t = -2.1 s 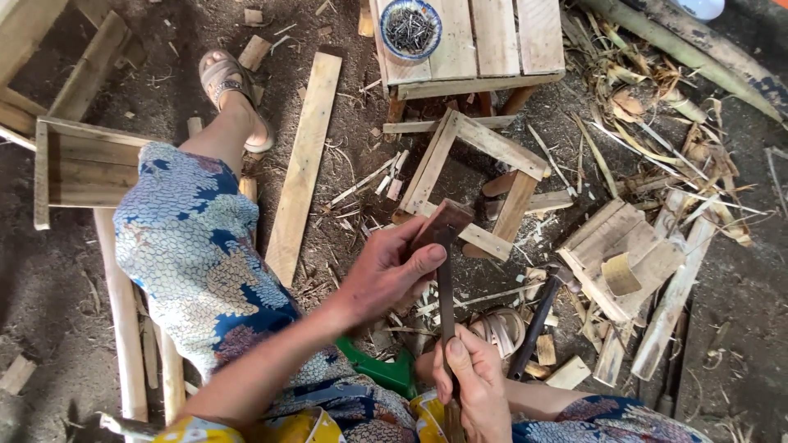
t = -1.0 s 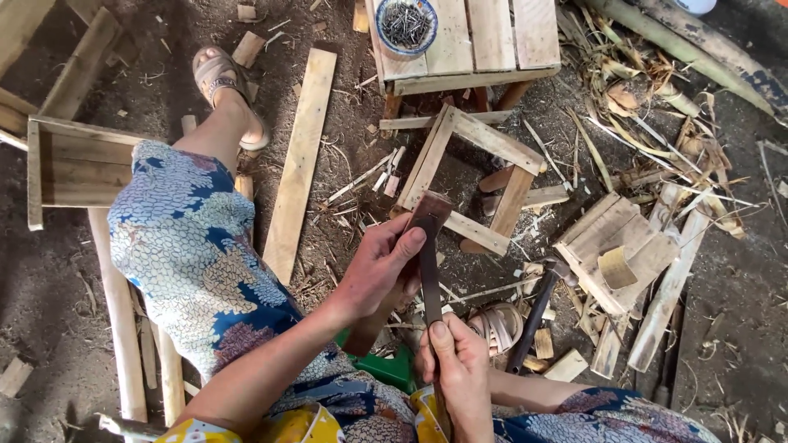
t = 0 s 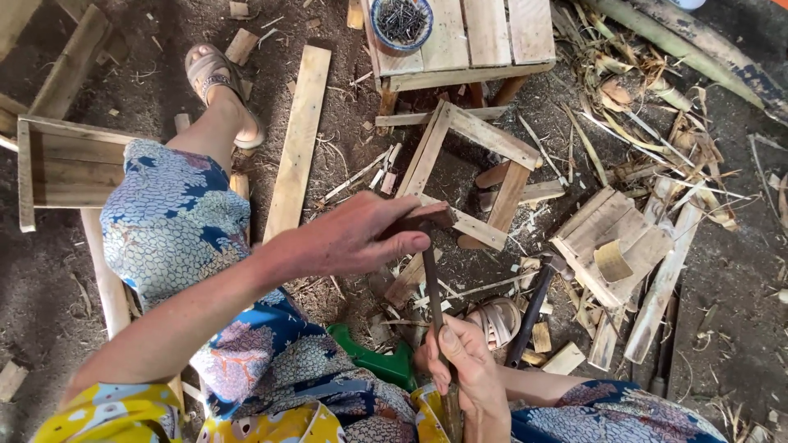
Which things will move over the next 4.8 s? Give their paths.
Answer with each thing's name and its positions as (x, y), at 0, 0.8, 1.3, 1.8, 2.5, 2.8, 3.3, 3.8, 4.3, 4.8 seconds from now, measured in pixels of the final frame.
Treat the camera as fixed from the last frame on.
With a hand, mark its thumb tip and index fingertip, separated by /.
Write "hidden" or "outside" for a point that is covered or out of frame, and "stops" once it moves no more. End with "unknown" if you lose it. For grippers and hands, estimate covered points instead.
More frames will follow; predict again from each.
short brown wooden slat: (404, 221) (407, 222) (400, 260) (401, 268) (411, 269) (437, 240) (434, 247) (417, 246) (363, 212) (345, 208)
long flat file with wooden handle: (438, 330) (441, 330) (436, 321) (437, 321) (501, 338) (503, 341) (497, 337) (475, 320) (493, 213) (494, 200)
left hand: (427, 238)/(451, 210) (429, 242)/(429, 231) (421, 228)/(445, 215) (420, 229)/(426, 253) (436, 232)/(454, 251) (464, 231)/(483, 203) (465, 226)/(471, 246) (423, 168)/(442, 203) (331, 142)/(366, 157) (307, 143)/(337, 158)
right hand: (441, 327)/(432, 353) (444, 324)/(437, 350) (437, 316)/(426, 338) (436, 317)/(426, 336) (502, 329)/(496, 350) (511, 328)/(497, 344) (504, 327)/(489, 342) (464, 310)/(458, 292) (500, 175)/(500, 170) (644, 211)/(654, 185)

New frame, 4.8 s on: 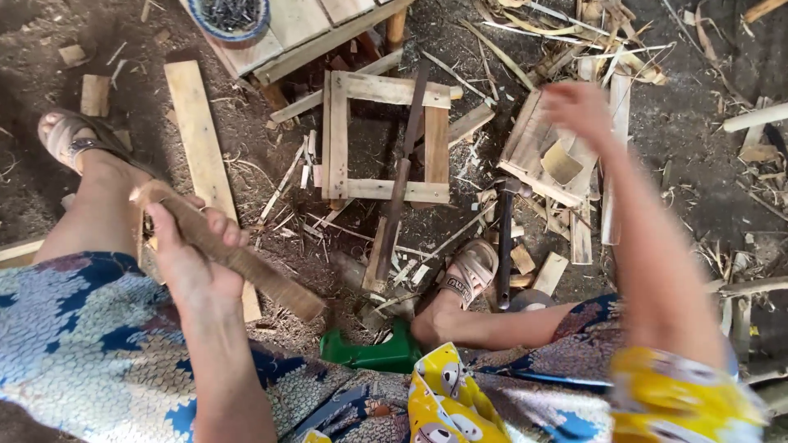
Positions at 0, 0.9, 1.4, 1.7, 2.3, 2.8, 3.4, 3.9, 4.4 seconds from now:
short brown wooden slat: (230, 252) (234, 231) (245, 222) (258, 224) (262, 224) (256, 227) (270, 224) (264, 249) (235, 257)
narrow chisel with thick dark handle: (613, 260) (613, 260) (613, 260) (613, 260) (613, 260) (613, 260) (597, 297) (599, 270) (618, 180)
small slatted wooden stool with sandpaper: (552, 150) (544, 154) (622, 184) (591, 171) stops
left hand: (148, 206)/(191, 206) (168, 183)/(197, 180) (183, 174)/(219, 176) (201, 175)/(234, 179) (210, 182)/(241, 183) (202, 181)/(236, 184) (227, 169)/(254, 175) (223, 190)/(258, 199) (172, 205)/(230, 210)
right hand: (544, 117)/(545, 87) (571, 177)/(570, 181) (638, 218)/(629, 215) (581, 209)/(584, 208) (491, 296)/(504, 306) (581, 291)/(610, 297) (575, 321)/(595, 318) (576, 300)/(607, 290) (609, 199)/(632, 160)

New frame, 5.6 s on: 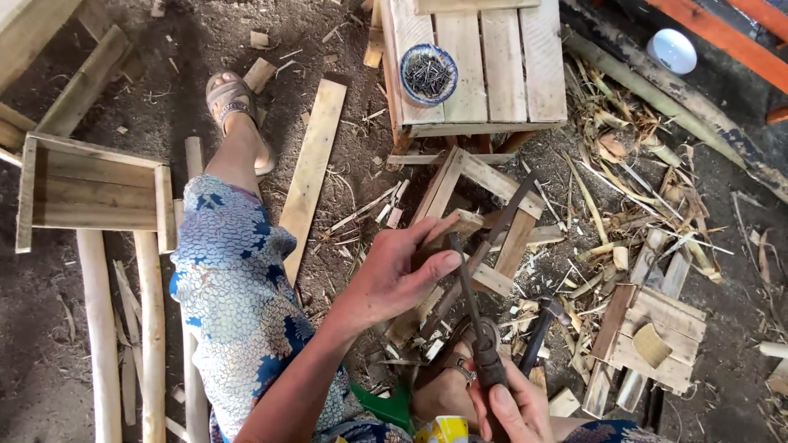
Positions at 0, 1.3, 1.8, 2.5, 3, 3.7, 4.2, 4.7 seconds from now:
short brown wooden slat: (425, 265) (441, 267) (453, 256) (440, 277) (448, 260) (430, 246) (442, 247) (457, 252)
narrow chisel with thick dark handle: (481, 338) (496, 349) (459, 347) (474, 350) (481, 350) (492, 351) (448, 348) (450, 357)
left hand: (459, 263)/(458, 257) (476, 251)/(476, 249) (481, 251)/(481, 265) (473, 249)/(473, 262) (478, 259)/(481, 242) (472, 256)/(468, 230) (466, 249)/(461, 266) (482, 255)/(484, 237)
right hand: (495, 387)/(471, 363) (508, 382)/(478, 362) (454, 370)/(429, 349) (468, 380)/(448, 358) (488, 386)/(461, 371) (502, 377)/(471, 369) (449, 374)/(417, 366) (460, 378)/(421, 379)

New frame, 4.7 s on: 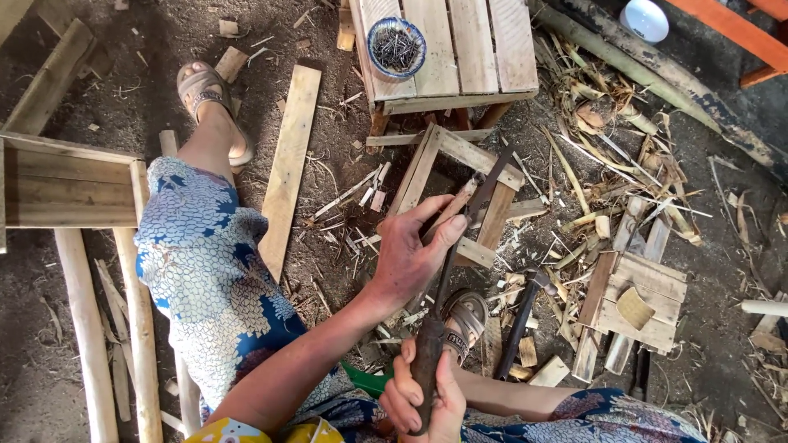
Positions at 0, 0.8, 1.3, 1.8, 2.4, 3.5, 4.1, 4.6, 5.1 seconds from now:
short brown wooden slat: (437, 224) (425, 258) (414, 226) (426, 227) (428, 230) (427, 227) (428, 225) (428, 230) (422, 251)
narrow chisel with thick dark handle: (432, 320) (441, 320) (466, 324) (422, 319) (420, 316) (416, 314) (425, 318) (423, 322) (435, 294)
left hand: (461, 224)/(464, 208) (428, 206)/(471, 215) (453, 233)/(446, 226) (442, 219)/(458, 219) (444, 215)/(459, 205) (428, 207)/(463, 206) (451, 237)/(461, 222) (454, 229)/(454, 206) (419, 206)/(454, 204)
right hand: (449, 349)/(411, 353) (444, 356)/(422, 347) (477, 361)/(451, 363) (431, 356)/(399, 348) (420, 345)/(397, 337) (427, 337)/(392, 332) (433, 346)/(401, 343) (438, 349)/(400, 356) (426, 327)/(422, 328)

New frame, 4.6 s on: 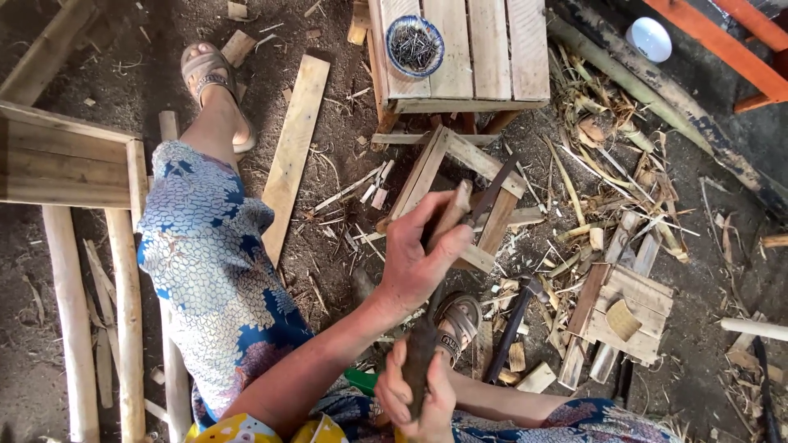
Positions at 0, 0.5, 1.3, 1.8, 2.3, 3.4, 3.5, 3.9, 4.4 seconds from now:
short brown wooden slat: (441, 231) (432, 252) (479, 264) (469, 273) (480, 269) (482, 268) (482, 271) (482, 268) (478, 274)
narrow chisel with thick dark handle: (426, 324) (438, 295) (482, 290) (479, 297) (488, 306) (512, 299) (485, 294) (486, 292) (501, 302)
left hand: (468, 233)/(468, 209) (433, 207)/(467, 207) (484, 276)/(475, 275) (462, 267)/(470, 287) (484, 276)/(477, 277) (492, 276)/(481, 278) (488, 279)/(479, 280) (490, 277)/(477, 277) (484, 282)/(472, 281)
right hand: (440, 351)/(401, 356) (428, 328)/(423, 329) (484, 306)/(481, 305) (490, 305)/(467, 313) (490, 315)/(476, 319) (503, 310)/(522, 296) (481, 307)/(490, 292) (480, 305)/(491, 291) (499, 310)/(512, 295)

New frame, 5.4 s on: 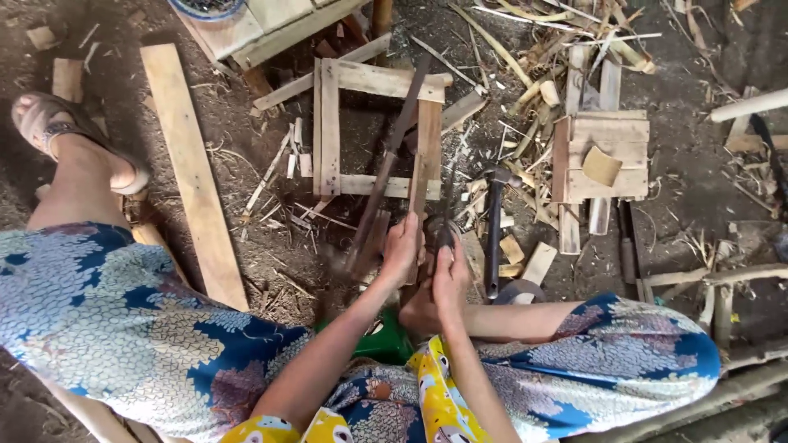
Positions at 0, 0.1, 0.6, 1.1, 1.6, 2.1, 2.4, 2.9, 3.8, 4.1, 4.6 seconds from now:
short brown wooden slat: (415, 212) (417, 213) (434, 214) (435, 212) (429, 215) (428, 213) (414, 211) (434, 228) (360, 182) (377, 179) (379, 177)
narrow chisel with thick dark handle: (445, 231) (455, 241) (476, 250) (458, 253) (457, 258) (446, 247) (432, 267) (499, 249) (520, 184) (517, 189) (497, 169)
left hand: (408, 213)/(427, 233) (408, 211)/(428, 232) (420, 224)/(437, 203) (433, 234)/(434, 198) (427, 236)/(429, 198) (426, 237)/(427, 197) (413, 234)/(410, 201) (424, 229)/(442, 224) (360, 194)/(382, 165) (375, 180)/(372, 180) (378, 180)/(374, 173)
right hand: (447, 246)/(451, 231) (460, 248)/(450, 246) (470, 268)/(478, 248) (454, 277)/(465, 257) (449, 285)/(463, 260) (442, 280)/(458, 257) (442, 285)/(422, 265) (488, 279)/(495, 245) (517, 198)/(510, 186) (538, 214)/(525, 185) (525, 174)/(511, 155)

